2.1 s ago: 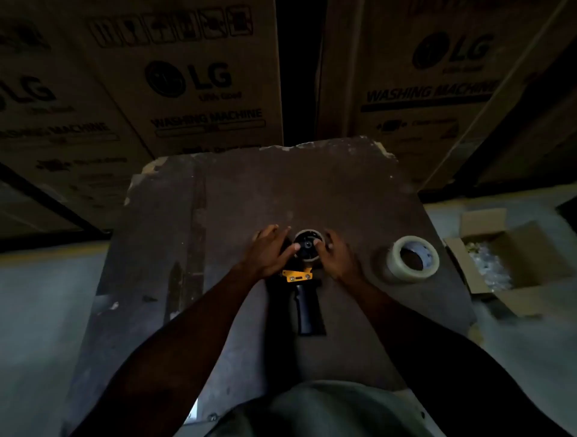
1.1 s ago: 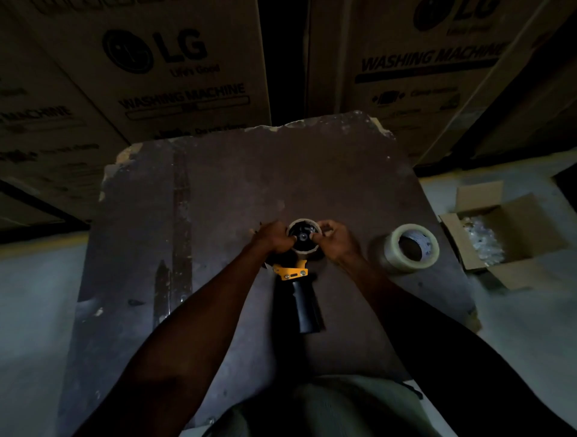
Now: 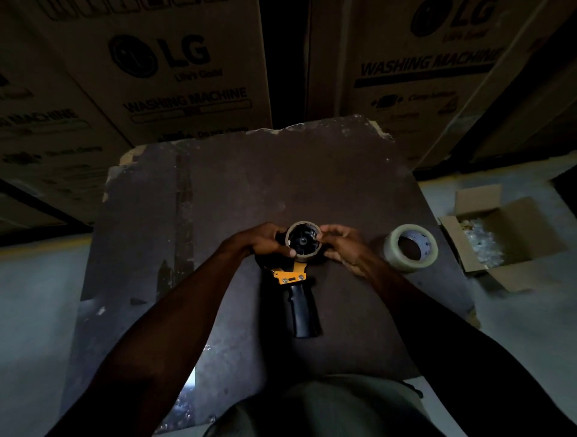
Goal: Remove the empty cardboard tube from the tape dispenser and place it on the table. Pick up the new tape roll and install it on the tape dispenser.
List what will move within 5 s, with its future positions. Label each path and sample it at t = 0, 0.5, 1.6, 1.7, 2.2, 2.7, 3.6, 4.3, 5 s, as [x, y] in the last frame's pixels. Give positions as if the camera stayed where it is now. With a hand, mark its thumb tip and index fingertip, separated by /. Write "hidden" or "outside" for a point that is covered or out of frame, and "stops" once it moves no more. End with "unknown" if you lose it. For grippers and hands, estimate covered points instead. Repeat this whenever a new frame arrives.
yellow and black tape dispenser: [291, 274] [294, 275] [300, 276] [299, 275] [301, 275] [296, 276] [293, 277] [300, 257] [299, 237]
empty cardboard tube: [304, 240] [306, 238] [366, 262] [379, 271] [433, 313] [437, 321] stops
left hand: [294, 256]/[298, 243] [302, 252]/[303, 241] [301, 255]/[298, 237] [300, 256]/[296, 239] [291, 273]/[272, 249] [280, 277]/[260, 252] [264, 279]/[254, 256] [271, 250]/[277, 260] [272, 225]/[279, 233]
right hand: [317, 237]/[318, 230] [321, 232]/[315, 226] [386, 267]/[382, 264] [400, 278]/[395, 273] [441, 346]/[445, 330] [454, 320]/[456, 321] [287, 298]/[289, 306] [290, 279]/[293, 282] [287, 262]/[293, 266]

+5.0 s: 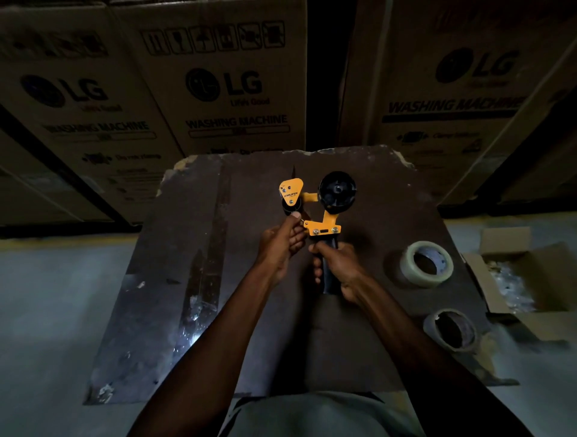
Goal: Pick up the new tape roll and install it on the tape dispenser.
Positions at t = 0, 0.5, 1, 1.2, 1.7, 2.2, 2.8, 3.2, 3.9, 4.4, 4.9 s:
yellow and black tape dispenser: [322, 227] [320, 224] [323, 218] [325, 216] [327, 216] [325, 230] [317, 273] [318, 278] stops
roll of clear tape: [426, 264] [426, 264] [426, 264] [426, 264] [426, 264] [426, 264] [426, 264] [426, 264] [428, 262] [420, 260] [399, 236]
left hand: [300, 216]/[305, 224] [297, 212]/[303, 216] [297, 210]/[303, 211] [298, 212]/[303, 213] [302, 225]/[308, 228] [284, 228]/[286, 226] [288, 241]/[285, 235] [311, 255]/[304, 243] [389, 266]/[378, 251] [399, 265]/[385, 251] [404, 258]/[392, 242]
right hand: [309, 251]/[314, 253] [308, 243]/[307, 249] [310, 239]/[311, 244] [311, 237]/[312, 241] [314, 237]/[314, 241] [314, 252]/[315, 255] [314, 293]/[313, 300] [317, 291]/[318, 305] [414, 276]/[421, 265] [414, 275]/[418, 259] [407, 225]/[402, 230]

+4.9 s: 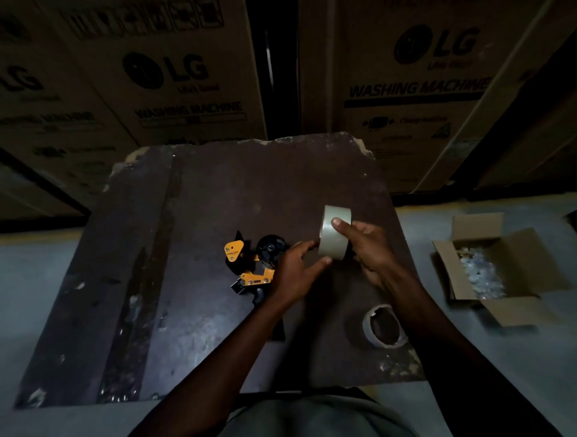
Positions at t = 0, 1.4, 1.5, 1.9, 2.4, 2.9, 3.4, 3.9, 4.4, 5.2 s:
roll of clear tape: [335, 232] [234, 213] [229, 217] [215, 221] [196, 223] [193, 232] [204, 232] [217, 231] [224, 243] [239, 239]
left hand: [331, 257]/[323, 240] [244, 223]/[247, 195] [242, 216]/[247, 194] [231, 234]/[219, 179] [215, 212]/[223, 173] [214, 214]/[218, 190] [217, 202]/[217, 189] [226, 211]/[218, 209] [217, 200]/[219, 209] [207, 213]/[212, 218]
right hand: [334, 222]/[331, 228] [247, 224]/[266, 179] [244, 231]/[263, 180] [249, 204]/[246, 189] [223, 229]/[239, 172] [224, 230]/[233, 178] [230, 227]/[238, 176] [233, 231]/[243, 174] [250, 240]/[233, 193] [265, 248]/[248, 202]

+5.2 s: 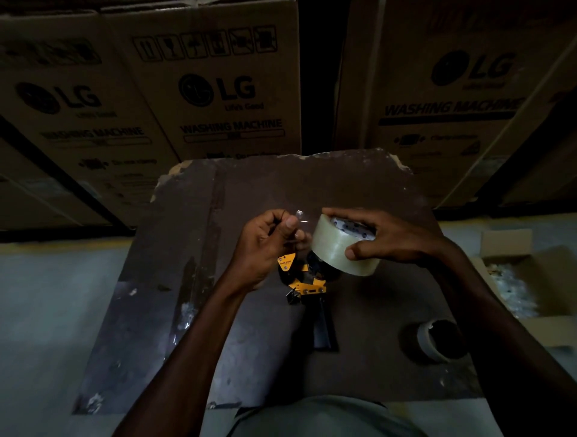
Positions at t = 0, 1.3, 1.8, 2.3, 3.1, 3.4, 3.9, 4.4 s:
roll of clear tape: [345, 244] [326, 244] [322, 250] [321, 253] [321, 252] [324, 252] [321, 254] [323, 250]
left hand: [296, 220]/[296, 226] [283, 252]/[285, 250] [279, 251]/[281, 249] [287, 243]/[289, 241] [302, 250]/[307, 246] [302, 250]/[307, 248] [302, 252]/[308, 248] [305, 246]/[309, 247]
right hand: [345, 255]/[327, 211] [329, 270]/[325, 211] [324, 274]/[320, 221] [322, 276]/[320, 225] [318, 262]/[326, 224] [338, 246]/[335, 249] [337, 251]/[333, 254] [339, 245]/[332, 251]

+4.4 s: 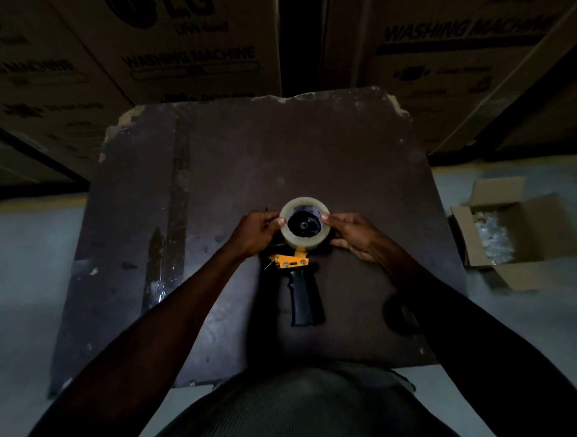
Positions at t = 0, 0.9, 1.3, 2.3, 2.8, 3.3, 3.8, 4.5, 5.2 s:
left hand: [283, 220]/[289, 219] [284, 220]/[283, 230] [283, 224]/[286, 221] [279, 217]/[283, 209] [279, 218]/[289, 215] [285, 218]/[290, 214] [281, 219]/[287, 215] [281, 217]/[283, 226] [285, 213]/[287, 221]
right hand: [322, 216]/[316, 221] [320, 220]/[314, 223] [320, 226]/[316, 229] [322, 221]/[316, 226] [320, 219]/[315, 228] [323, 219]/[317, 227] [319, 203]/[313, 219] [315, 195]/[320, 227] [323, 196]/[322, 220]

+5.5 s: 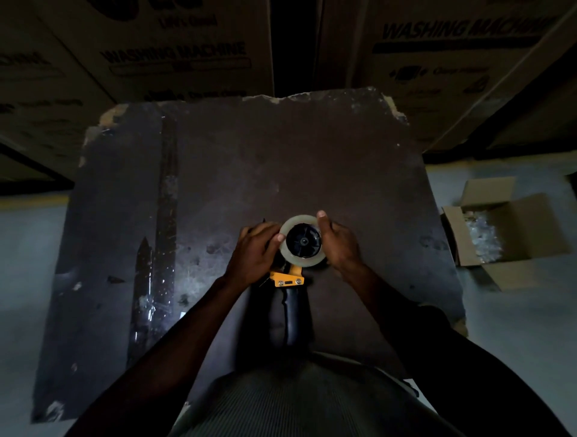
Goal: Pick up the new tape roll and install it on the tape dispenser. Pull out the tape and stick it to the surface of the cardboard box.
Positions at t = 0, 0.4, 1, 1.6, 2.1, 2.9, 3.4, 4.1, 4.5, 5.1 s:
left hand: [279, 234]/[282, 229] [280, 243]/[281, 218] [286, 245]/[280, 222] [283, 242]/[284, 220] [281, 269]/[278, 256] [274, 271]/[270, 267] [252, 283]/[249, 284] [224, 257]/[220, 260] [243, 246]/[246, 246] [256, 250]/[256, 251]
right hand: [322, 208]/[316, 227] [314, 233]/[319, 210] [302, 263]/[303, 214] [305, 266]/[309, 218] [305, 264]/[309, 216] [287, 295]/[299, 306] [285, 293]/[286, 305] [288, 294]/[290, 304] [289, 297]/[291, 303] [286, 291]/[301, 288]

